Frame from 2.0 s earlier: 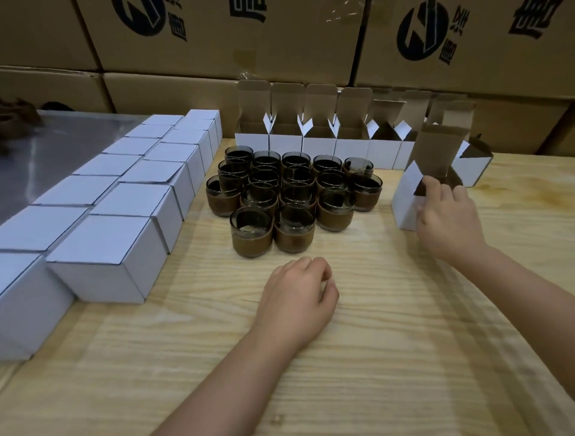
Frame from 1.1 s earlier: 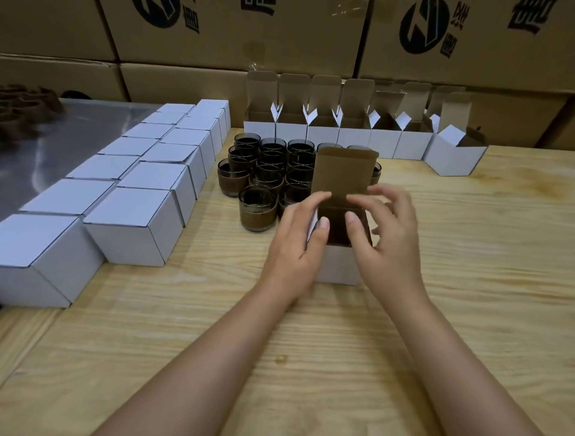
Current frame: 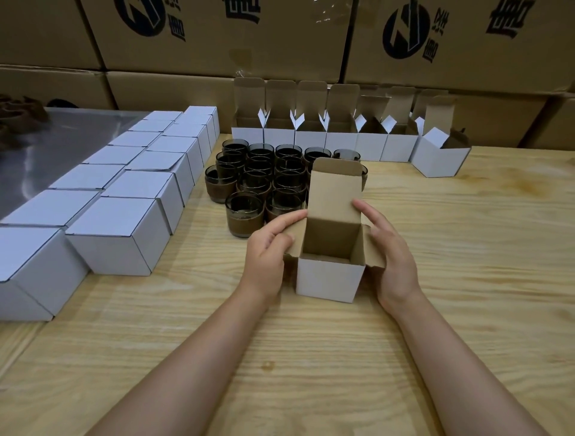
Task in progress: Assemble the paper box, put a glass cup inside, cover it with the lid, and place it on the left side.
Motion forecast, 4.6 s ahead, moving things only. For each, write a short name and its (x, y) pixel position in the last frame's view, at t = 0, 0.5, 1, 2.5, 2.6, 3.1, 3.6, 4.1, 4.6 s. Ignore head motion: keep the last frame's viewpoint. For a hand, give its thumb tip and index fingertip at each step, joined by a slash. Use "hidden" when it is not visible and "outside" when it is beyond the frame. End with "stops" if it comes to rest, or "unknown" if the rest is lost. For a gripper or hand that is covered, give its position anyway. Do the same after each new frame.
glass cup with brown sleeve: (220, 183) (220, 183) (224, 184) (333, 236) (333, 238) (338, 245) (329, 245) (335, 247) (329, 247)
left hand: (288, 235)/(307, 209) (287, 222)/(289, 201) (216, 190)/(220, 167) (351, 251)/(319, 240) (354, 255)/(320, 242) (351, 245)/(311, 248) (290, 204)/(293, 199) (312, 226)/(319, 217) (313, 225)/(319, 213)
right hand: (369, 229)/(351, 201) (356, 229)/(347, 204) (355, 231)/(346, 205) (357, 228)/(345, 204) (357, 229)/(345, 204) (358, 229)/(347, 204) (358, 229)/(346, 203) (401, 214)/(367, 196) (338, 230)/(345, 192)

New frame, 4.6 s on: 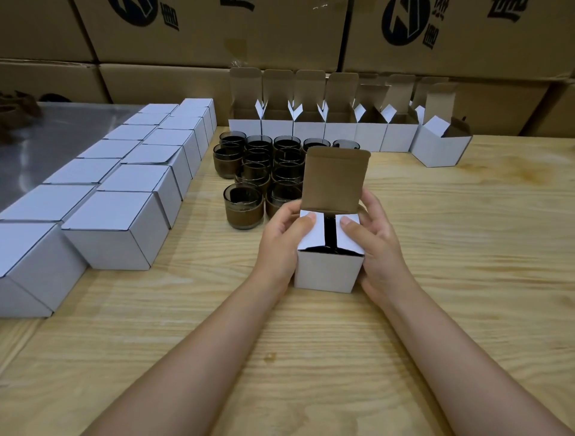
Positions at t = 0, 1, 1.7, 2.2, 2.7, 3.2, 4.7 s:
white paper box: (330, 253) (331, 254) (329, 254) (329, 254) (280, 251) (97, 283) (77, 276)
left hand: (313, 216)/(319, 204) (310, 205)/(321, 214) (332, 244)/(321, 218) (322, 241)/(324, 226) (317, 261)/(291, 261) (110, 271)/(92, 291) (339, 244)/(328, 211)
right hand: (338, 220)/(345, 182) (345, 251)/(327, 232) (344, 249)/(326, 230) (348, 239)/(327, 220) (344, 218)/(328, 202) (341, 228)/(320, 210) (386, 191)/(387, 177)

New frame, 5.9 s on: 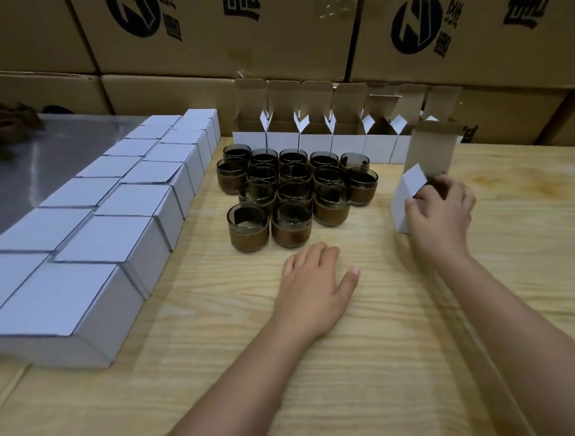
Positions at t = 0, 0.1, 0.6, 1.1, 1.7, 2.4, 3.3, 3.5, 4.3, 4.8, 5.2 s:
white paper box: (424, 196) (405, 214) (346, 251) (350, 257) (361, 272) (373, 287) (364, 291) (366, 279) (354, 270) (355, 268) (353, 265)
glass cup with brown sleeve: (292, 225) (292, 225) (292, 225) (292, 225) (292, 225) (292, 225) (288, 220) (296, 194) (343, 243) stops
left hand: (355, 264)/(339, 241) (359, 260)/(339, 235) (340, 236)/(324, 206) (312, 228)/(324, 221) (314, 253)/(325, 218) (369, 292)/(347, 224) (370, 287)/(345, 227) (367, 282)/(338, 220) (352, 268)/(321, 215) (353, 266)/(319, 208) (354, 268)/(297, 196)
right hand: (412, 199)/(414, 199) (392, 218)/(394, 216) (351, 244)/(340, 239) (386, 238)/(378, 215) (411, 241)/(381, 207) (415, 229)/(393, 208) (272, 213)/(286, 204) (281, 179)/(295, 165) (340, 244)/(345, 240) (399, 186)/(381, 182) (364, 229)/(355, 208)

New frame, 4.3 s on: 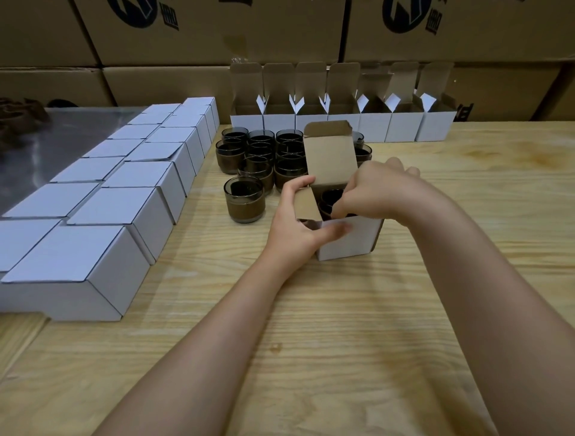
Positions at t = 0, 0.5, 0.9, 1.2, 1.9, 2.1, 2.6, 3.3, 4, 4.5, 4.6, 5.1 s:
white paper box: (346, 225) (346, 222) (345, 221) (346, 220) (346, 219) (346, 219) (346, 219) (345, 219) (323, 217) (211, 232) (208, 231) (189, 211)
left hand: (345, 229)/(315, 181) (346, 226)/(312, 174) (347, 227)/(291, 163) (348, 224)/(319, 188) (345, 224)/(317, 193) (340, 224)/(308, 192) (347, 221)/(321, 184) (332, 204)/(326, 194) (357, 223)/(327, 218) (237, 230)/(219, 240) (232, 229)/(214, 237) (213, 220)/(199, 208)
right hand: (333, 206)/(338, 204) (386, 143)/(369, 141) (356, 192)/(348, 174) (359, 199)/(351, 167) (362, 200)/(360, 184) (362, 206)/(358, 189) (357, 213)/(357, 195) (359, 205)/(354, 205) (362, 191)/(337, 178) (305, 201)/(293, 197) (283, 176)/(275, 171) (264, 172)/(258, 163)

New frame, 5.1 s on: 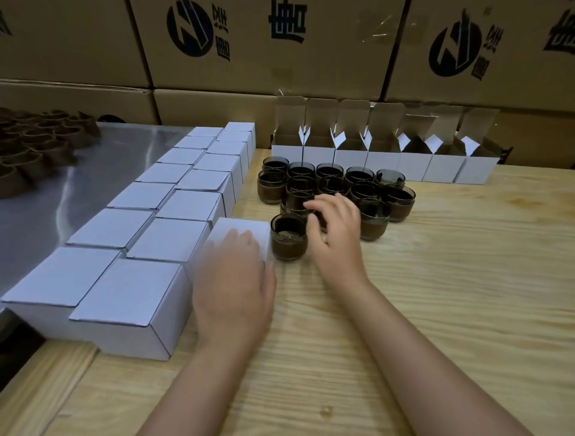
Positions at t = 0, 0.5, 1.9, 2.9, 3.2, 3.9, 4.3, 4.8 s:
white paper box: (239, 250) (247, 220) (229, 126) (223, 133) stops
white paper box: (351, 151) (351, 151) (351, 151) (351, 151) (351, 151) (350, 148) (353, 139) (398, 166)
left hand: (262, 261)/(249, 247) (268, 214)/(256, 204) (243, 112)/(234, 102) (380, 212)/(381, 216) (362, 244)/(354, 251) (362, 281)/(353, 274) (363, 282)/(353, 276) (353, 242)/(349, 256)
right hand: (313, 214)/(307, 204) (379, 237)/(370, 226) (363, 239)/(355, 238) (348, 249)/(344, 245) (353, 251)/(348, 253) (340, 138)/(351, 162) (340, 132)/(353, 154) (419, 160)/(416, 177)

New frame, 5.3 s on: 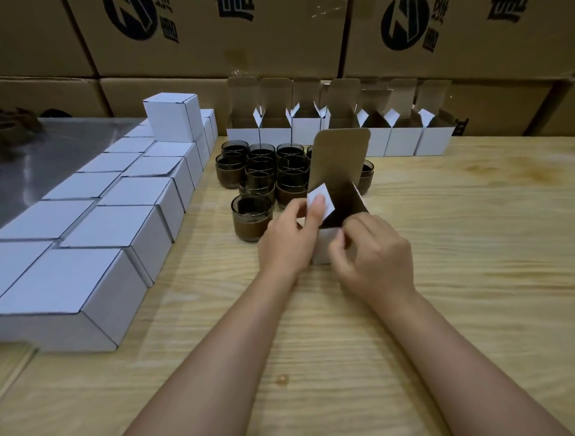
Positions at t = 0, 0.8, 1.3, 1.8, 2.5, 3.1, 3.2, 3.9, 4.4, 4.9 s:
white paper box: (338, 227) (344, 231) (350, 235) (352, 237) (361, 246) (365, 246) (365, 246) (361, 253) (364, 242) (365, 241)
glass cup with brown sleeve: (252, 218) (252, 218) (252, 218) (252, 218) (252, 218) (252, 218) (252, 218) (251, 223) (289, 177) (368, 212)
left hand: (320, 196)/(321, 214) (339, 206)/(322, 195) (325, 198)/(333, 217) (312, 221)/(326, 191) (322, 225)/(340, 194) (363, 240)/(346, 194) (361, 238)/(346, 194) (356, 238)/(340, 212) (360, 234)/(340, 190) (360, 233)/(337, 189)
right hand: (345, 228)/(348, 240) (385, 210)/(383, 202) (383, 218)/(360, 197) (393, 222)/(369, 199) (397, 224)/(372, 196) (394, 213)/(371, 194) (397, 205)/(386, 186) (258, 227)/(225, 200) (276, 170)/(274, 155) (360, 209)/(348, 193)

